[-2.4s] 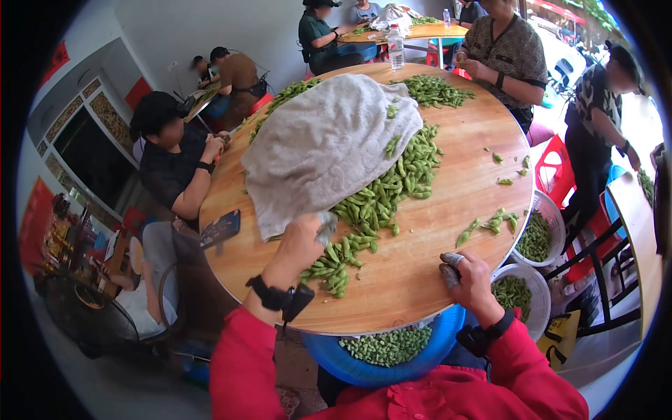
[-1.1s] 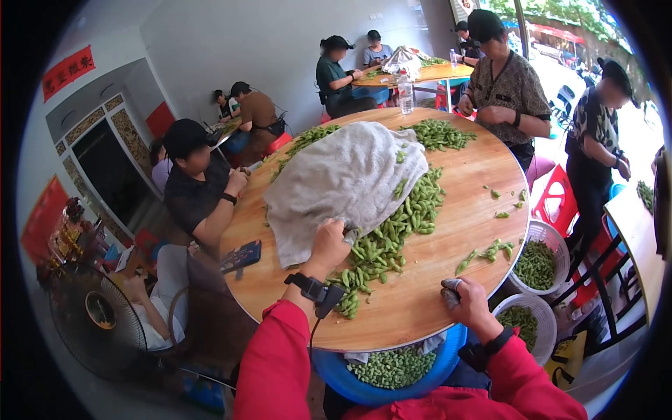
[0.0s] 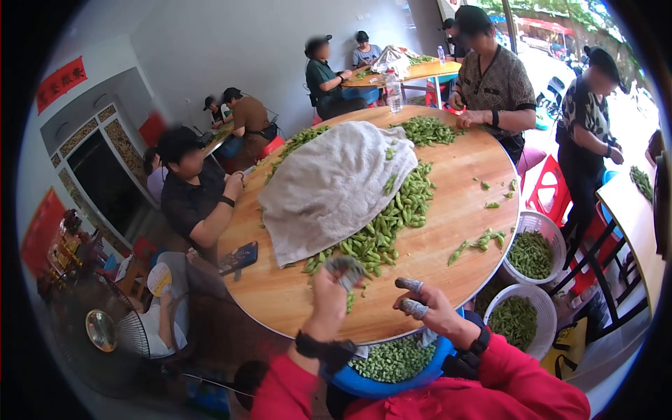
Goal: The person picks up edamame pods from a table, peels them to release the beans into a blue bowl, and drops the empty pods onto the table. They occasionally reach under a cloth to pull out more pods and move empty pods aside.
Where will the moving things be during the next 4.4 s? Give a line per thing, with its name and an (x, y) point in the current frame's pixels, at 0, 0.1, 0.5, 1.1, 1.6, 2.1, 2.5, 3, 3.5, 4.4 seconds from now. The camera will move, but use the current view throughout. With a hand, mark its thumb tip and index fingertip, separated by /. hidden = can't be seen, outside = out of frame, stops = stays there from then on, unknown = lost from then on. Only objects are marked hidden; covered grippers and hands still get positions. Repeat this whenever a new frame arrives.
green edamame pod: (355, 279) (372, 292) (389, 333) (394, 334) (398, 338) (401, 340) (402, 340) (395, 341) (394, 343) (395, 351)
left hand: (355, 272)/(351, 260) (368, 293)/(361, 284) (390, 341)/(391, 330) (394, 347)/(392, 338) (397, 357)/(384, 357) (391, 364)/(385, 359) (390, 363)/(385, 358) (377, 338)/(395, 346) (390, 353)/(393, 350) (392, 354)/(393, 349)
right hand: (404, 304)/(399, 284) (396, 302)/(387, 290) (402, 328)/(397, 320) (410, 333)/(403, 328) (406, 337)/(403, 344) (408, 345)/(398, 344) (407, 344)/(400, 344) (402, 348)/(395, 346) (397, 352)/(390, 349) (400, 359)/(399, 357)

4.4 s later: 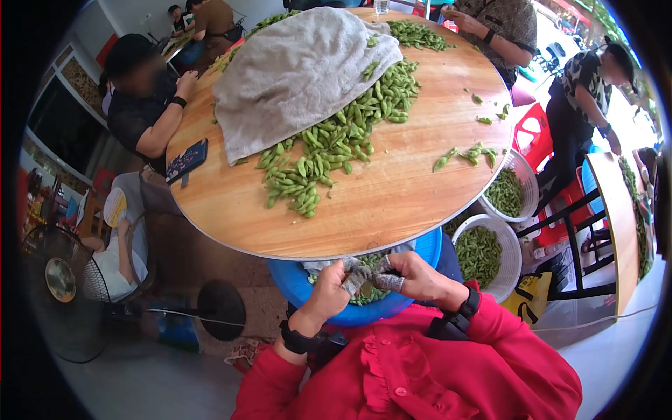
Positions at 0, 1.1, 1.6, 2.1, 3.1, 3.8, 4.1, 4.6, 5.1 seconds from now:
green edamame pod: hidden hidden (331, 214) (363, 247) (376, 253) (371, 263) (366, 277) hidden hidden
left hand: (366, 276)/(366, 269) (313, 201)/(313, 192) (323, 215)/(318, 203) (345, 245)/(358, 250) (366, 261)/(369, 266) (359, 260)/(369, 269) (361, 277)/(367, 274) (303, 218)/(298, 211) (298, 222)/(295, 214)
right hand: (376, 283)/(375, 280) (471, 251)/(468, 245) (373, 250)/(361, 231) (377, 246)/(370, 234) (383, 255)/(379, 261) (380, 271)/(374, 271) (373, 285)/(371, 278) (464, 253)/(462, 246) (386, 265)/(379, 252)

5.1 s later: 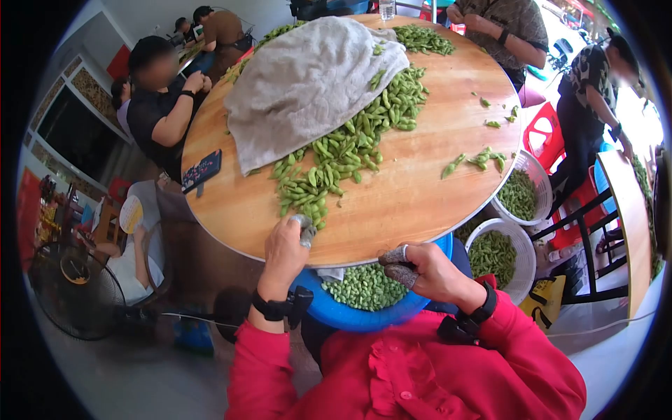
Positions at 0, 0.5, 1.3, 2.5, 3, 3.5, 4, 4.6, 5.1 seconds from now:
green edamame pod: (312, 228) (378, 254) (385, 273) (386, 272) (388, 276) (384, 279) (385, 266) (383, 275) (380, 275)
left hand: (309, 230)/(306, 223) (366, 261)/(369, 247) (383, 288)/(381, 277) (371, 276)/(381, 282) (382, 287)/(386, 289) (377, 285)/(375, 274) (378, 282)/(377, 267) (373, 270)/(375, 262) (372, 267)/(377, 263)
right hand: (392, 272)/(386, 260) (372, 270)/(363, 258) (400, 273)/(390, 269) (400, 278)/(388, 272) (396, 275)/(388, 272) (393, 279)/(387, 279) (387, 284)/(381, 275) (392, 280)/(383, 281) (389, 281)/(382, 281)

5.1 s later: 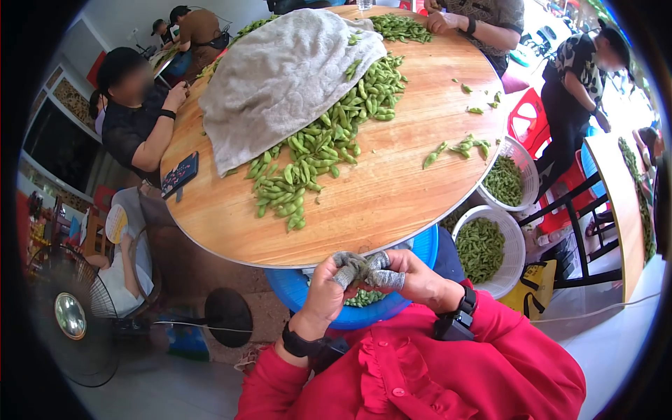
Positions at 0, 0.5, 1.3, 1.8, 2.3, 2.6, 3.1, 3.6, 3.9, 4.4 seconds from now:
green edamame pod: (362, 273) (361, 263) (364, 271) (373, 267) (375, 268) (375, 268) (375, 271) (359, 270) hidden hidden
left hand: (354, 265)/(359, 261) (353, 262)/(352, 259) (347, 264)/(369, 276) (368, 286)/(363, 269) (362, 296)/(353, 283) (360, 295)/(354, 284) (373, 284)/(368, 279) (353, 277)/(361, 268) (356, 284)/(353, 271) (304, 234)/(303, 228)
right hand: (372, 280)/(365, 279) (366, 269)/(357, 254) (376, 266)/(371, 257) (385, 278)/(377, 276) (385, 277)/(377, 277) (383, 277)/(376, 277) (383, 279)/(372, 275) (370, 285)/(365, 275) (430, 254)/(426, 248) (417, 257)/(412, 251)

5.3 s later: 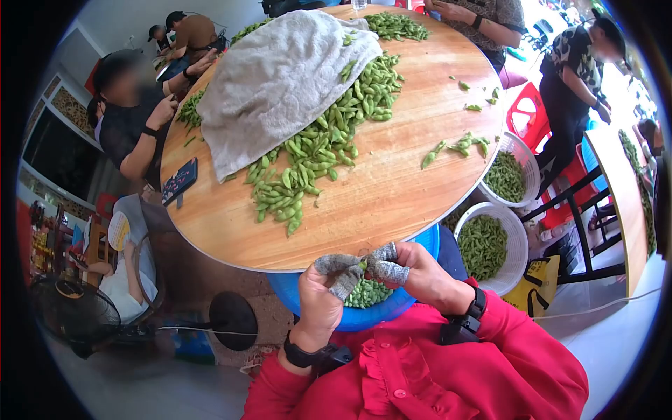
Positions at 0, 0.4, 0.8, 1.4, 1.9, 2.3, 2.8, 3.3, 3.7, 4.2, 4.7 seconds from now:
green edamame pod: (363, 265) (366, 260) (365, 269) (360, 281) hidden hidden hidden hidden hidden hidden hidden
green edamame pod: hidden hidden hidden hidden hidden hidden (281, 216) (331, 246) (362, 259) stops
left hand: (355, 275)/(349, 261) (359, 274)/(352, 262) (360, 280)/(358, 263) (354, 281)/(359, 280) (289, 235)/(284, 222) (282, 222)/(277, 218) (283, 226)/(274, 224) (319, 251)/(322, 244) (342, 263)/(341, 261) (346, 266)/(344, 263) (365, 277)/(354, 267)
right hand: (373, 268)/(372, 274) (370, 267)/(368, 269) (371, 269)/(367, 271) (369, 287)/(366, 285) (480, 235)/(478, 229) (425, 255)/(420, 246) (373, 272)/(366, 262) (363, 259)/(354, 253) (374, 261)/(368, 268) (367, 259)/(371, 267) (371, 268)/(364, 270)

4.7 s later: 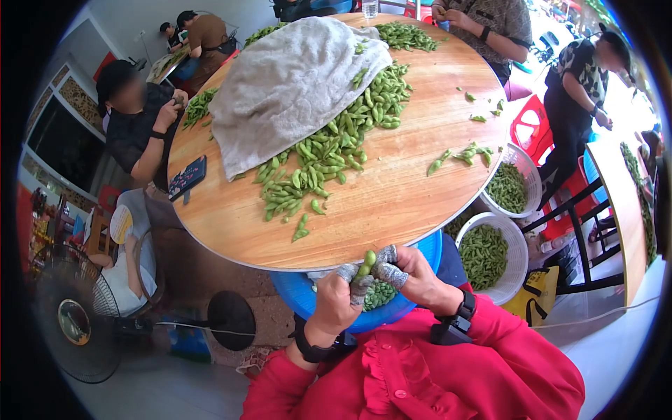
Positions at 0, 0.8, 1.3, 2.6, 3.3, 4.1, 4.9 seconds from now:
green edamame pod: (366, 264) (359, 269) (357, 274) hidden hidden hidden hidden
green edamame pod: (302, 222) (302, 222) (302, 222) (303, 220) (354, 252) (374, 256) (373, 259)
left hand: (371, 277)/(360, 267) (354, 274)/(360, 275) (345, 283)/(356, 277) (305, 223)/(298, 220) (345, 246)/(337, 238) (369, 259)/(369, 263) (377, 266)/(370, 264)
right hand: (377, 267)/(370, 270) (371, 282)/(363, 279) (373, 281)/(375, 275) (472, 255)/(471, 249) (360, 261)/(355, 253) (386, 255)/(379, 262) (383, 255)/(379, 261)

